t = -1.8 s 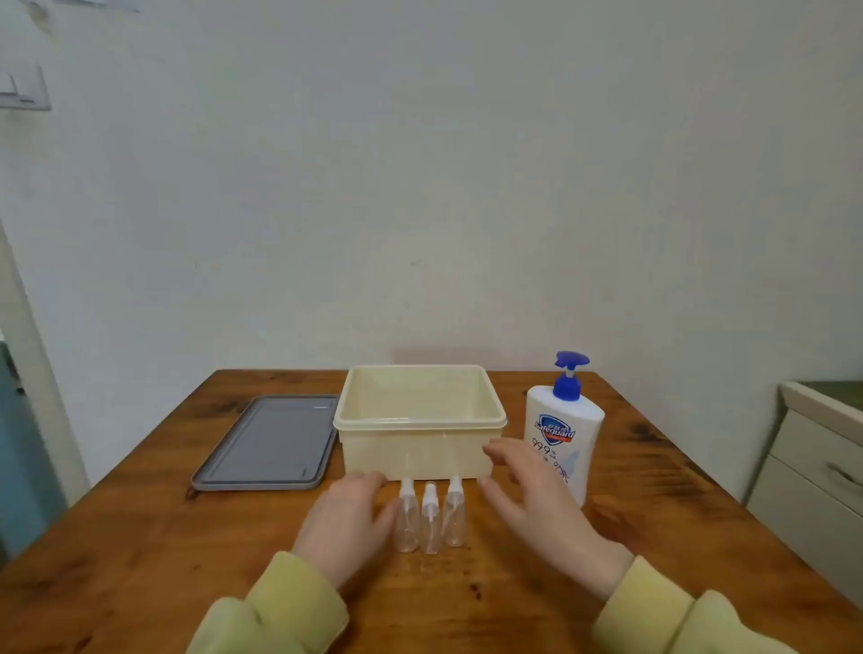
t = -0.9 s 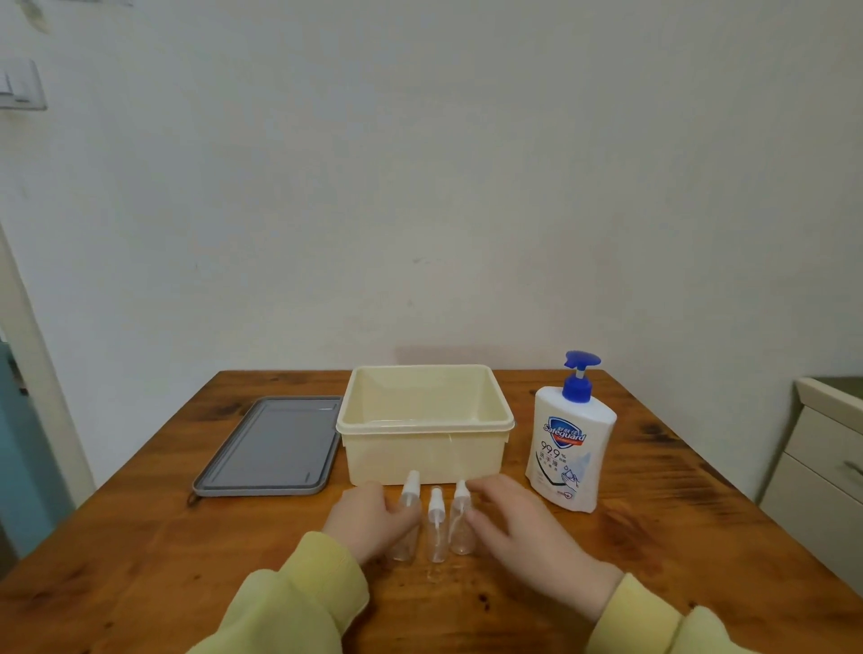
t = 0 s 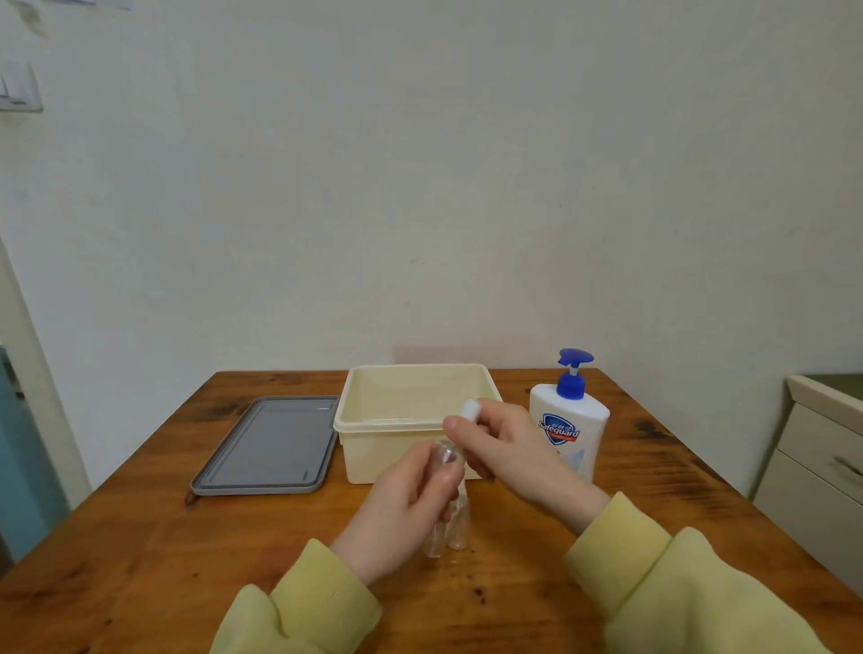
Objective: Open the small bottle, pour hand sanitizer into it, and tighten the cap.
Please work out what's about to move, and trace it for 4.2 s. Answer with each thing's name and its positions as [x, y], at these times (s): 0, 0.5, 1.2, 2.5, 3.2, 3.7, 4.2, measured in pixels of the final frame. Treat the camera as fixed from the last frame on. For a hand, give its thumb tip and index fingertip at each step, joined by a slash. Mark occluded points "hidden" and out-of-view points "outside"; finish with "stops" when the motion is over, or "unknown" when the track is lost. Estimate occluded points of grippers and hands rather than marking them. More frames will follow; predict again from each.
small clear plastic bottle: [444, 469] [450, 468] [449, 468] [424, 455] [438, 456] [448, 448] [514, 400]
white spray cap with dip tube: [468, 414] [478, 412] [478, 412] [503, 530] [502, 527] [506, 542] [505, 534]
left hand: [462, 460]/[472, 457] [473, 453]/[466, 433] [470, 455]/[464, 442] [441, 448]/[436, 437] [452, 450]/[449, 439] [462, 442]/[458, 431] [535, 408]/[523, 395]
right hand: [439, 417]/[451, 440] [443, 415]/[455, 401] [450, 419]/[462, 389] [476, 533]/[492, 514] [475, 533]/[490, 516] [487, 509]/[498, 494] [546, 374]/[552, 386]

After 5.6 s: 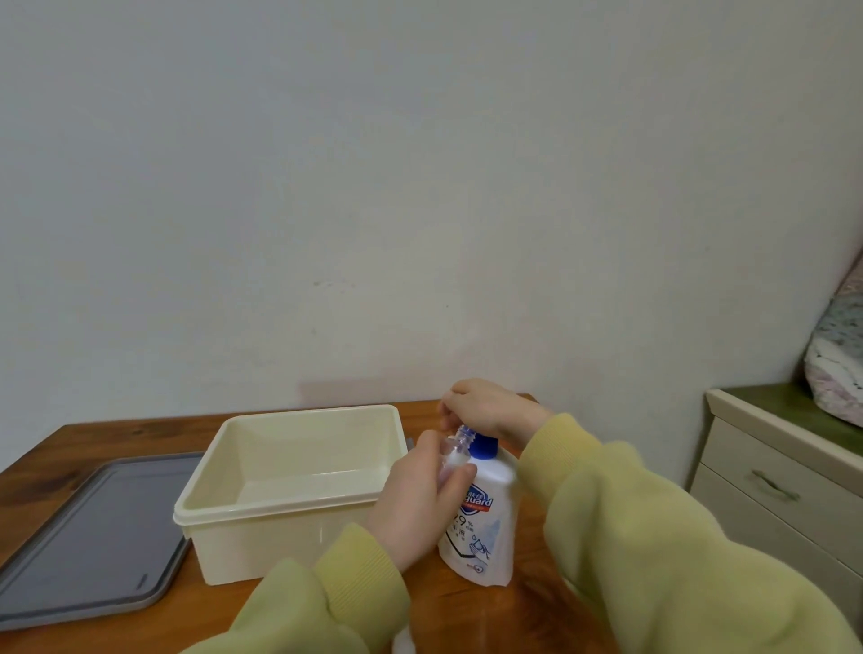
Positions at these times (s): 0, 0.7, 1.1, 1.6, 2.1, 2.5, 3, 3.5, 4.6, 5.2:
right hand: [451, 399]/[440, 413] [453, 396]/[444, 410] [454, 399]/[443, 417] [452, 394]/[446, 405] [453, 394]/[443, 401] [460, 399]/[441, 395] [458, 400]/[442, 399] [459, 394]/[440, 392] [454, 404]/[448, 402] [461, 391]/[449, 391]

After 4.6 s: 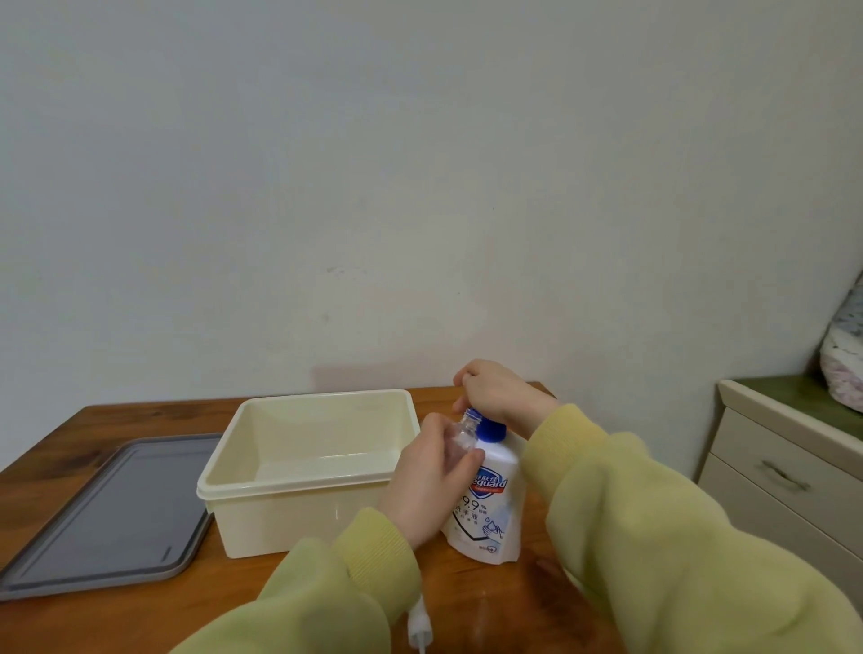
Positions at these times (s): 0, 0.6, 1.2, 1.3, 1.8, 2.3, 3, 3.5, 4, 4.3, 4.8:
right hand: [468, 387]/[461, 386] [475, 375]/[462, 375] [473, 383]/[454, 375] [476, 381]/[459, 381] [477, 376]/[464, 379] [472, 378]/[453, 370] [476, 382]/[459, 387] [474, 382]/[457, 380] [475, 385]/[456, 385] [475, 380]/[455, 374] [472, 384]/[453, 374]

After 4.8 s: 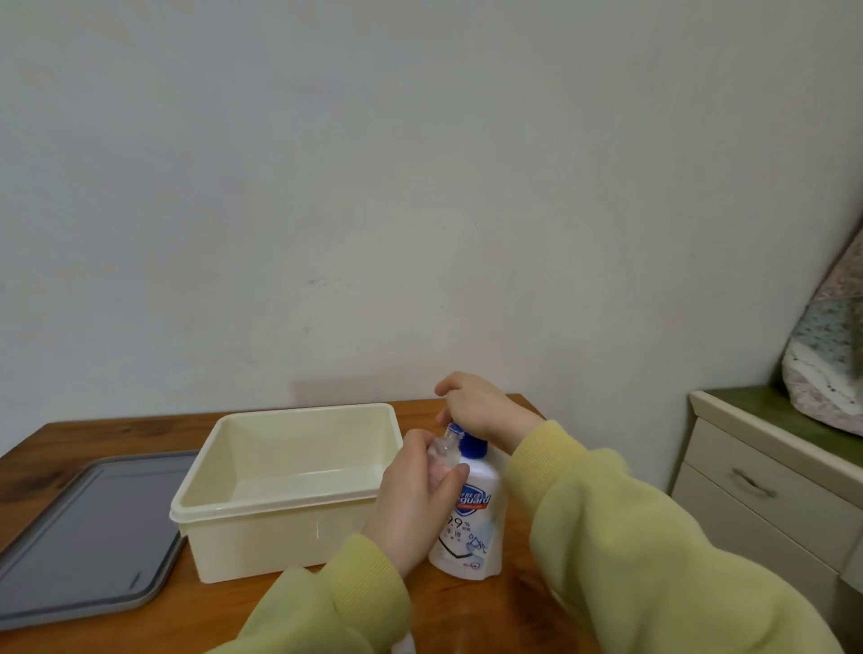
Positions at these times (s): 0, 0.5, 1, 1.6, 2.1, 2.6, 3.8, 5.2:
small clear plastic bottle: [442, 458] [444, 453] [439, 454] [435, 454] [397, 473] [348, 518] [321, 588] [313, 590]
white spray cap with dip tube: [406, 646] [406, 646] [406, 646] [406, 646] [406, 646] [406, 646] [403, 641] [336, 486]
left hand: [463, 450]/[448, 434] [466, 447]/[447, 430] [462, 451]/[446, 439] [464, 450]/[448, 433] [426, 471]/[407, 446] [387, 515]/[363, 489] [357, 583]/[336, 543] [361, 586]/[359, 539]
right hand: [456, 398]/[437, 388] [459, 396]/[439, 397] [445, 377]/[444, 387] [452, 366]/[443, 380] [472, 367]/[457, 369] [444, 399]/[423, 422] [388, 638]/[413, 653] [333, 478]/[327, 506]

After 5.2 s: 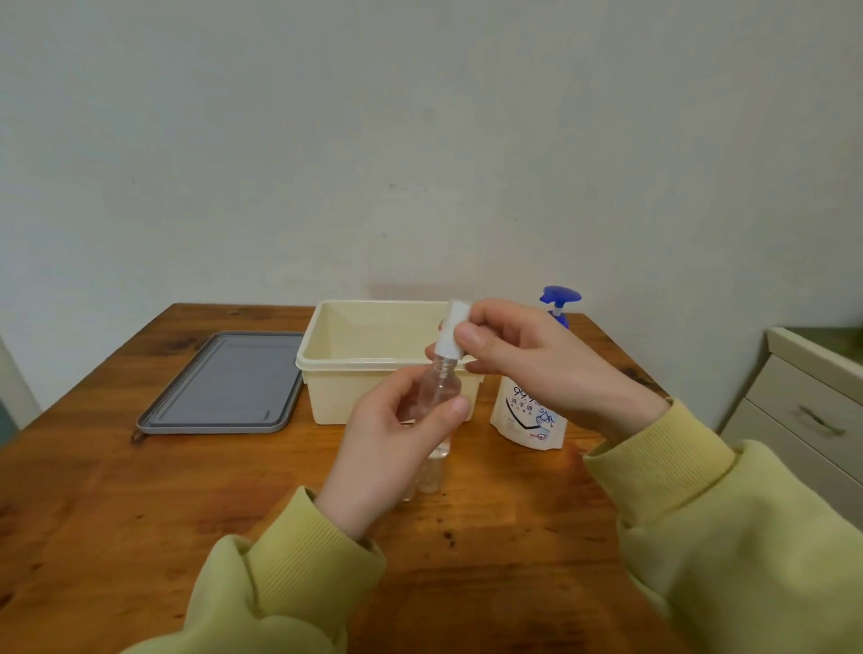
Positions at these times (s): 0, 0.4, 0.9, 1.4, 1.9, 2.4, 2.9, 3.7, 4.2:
left hand: [477, 401]/[471, 372] [464, 397]/[469, 360] [474, 398]/[477, 370] [477, 393]/[484, 373] [484, 387]/[480, 359] [486, 391]/[481, 365] [475, 400]/[482, 371] [475, 405]/[479, 374] [483, 392]/[483, 351]
right hand: [452, 323]/[445, 345] [441, 332]/[430, 347] [444, 332]/[427, 345] [463, 318]/[433, 330] [446, 326]/[433, 337] [412, 348]/[442, 311] [442, 330]/[440, 297] [441, 344]/[433, 305] [431, 345]/[439, 315]

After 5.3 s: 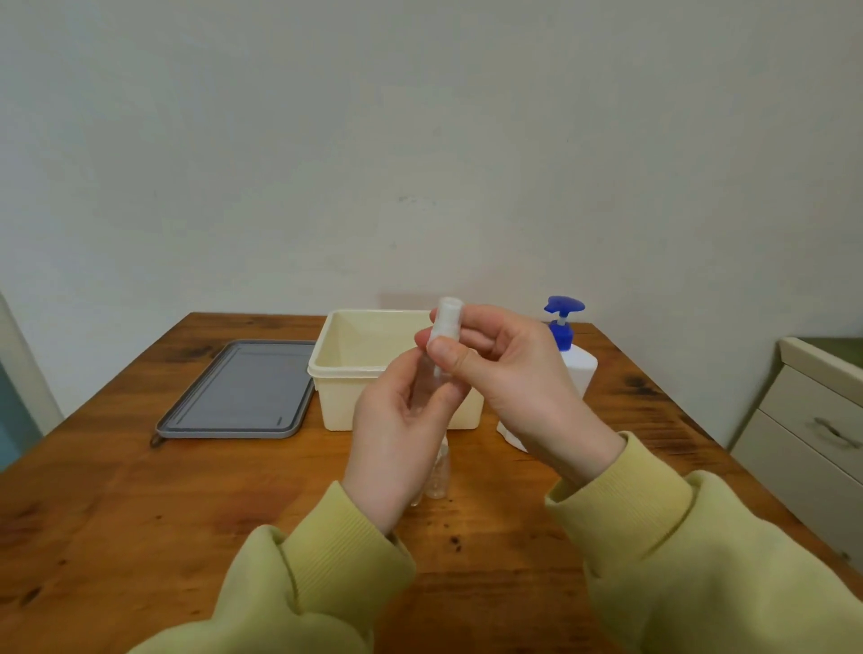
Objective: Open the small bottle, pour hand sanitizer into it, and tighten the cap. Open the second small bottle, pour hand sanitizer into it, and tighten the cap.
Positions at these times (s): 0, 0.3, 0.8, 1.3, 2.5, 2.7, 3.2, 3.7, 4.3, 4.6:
small clear plastic bottle: [429, 384] [415, 382] [333, 440] [324, 456] [346, 442] stops
white spray cap with dip tube: [445, 325] [433, 326] [336, 394] [327, 413] [338, 411] stops
slim clear spray bottle with white cap: [408, 485] [408, 485] [408, 485] [408, 485] [408, 485] [428, 472] [464, 447] [498, 403] [521, 399] [492, 398]
left hand: [465, 370]/[470, 347] [451, 367]/[456, 348] [365, 437]/[359, 407] [352, 453]/[342, 426] [378, 462]/[357, 465] [453, 446]/[416, 441] [473, 459]/[433, 442] [478, 418]/[445, 425] [499, 399]/[491, 420] [484, 388]/[479, 398]
right hand: [424, 343]/[427, 322] [415, 342]/[416, 316] [441, 370]/[444, 351] [457, 383]/[457, 366] [464, 387]/[465, 369] [466, 389]/[467, 368] [491, 390]/[493, 370] [496, 377]/[492, 390] [477, 362]/[500, 387] [472, 357]/[470, 340]

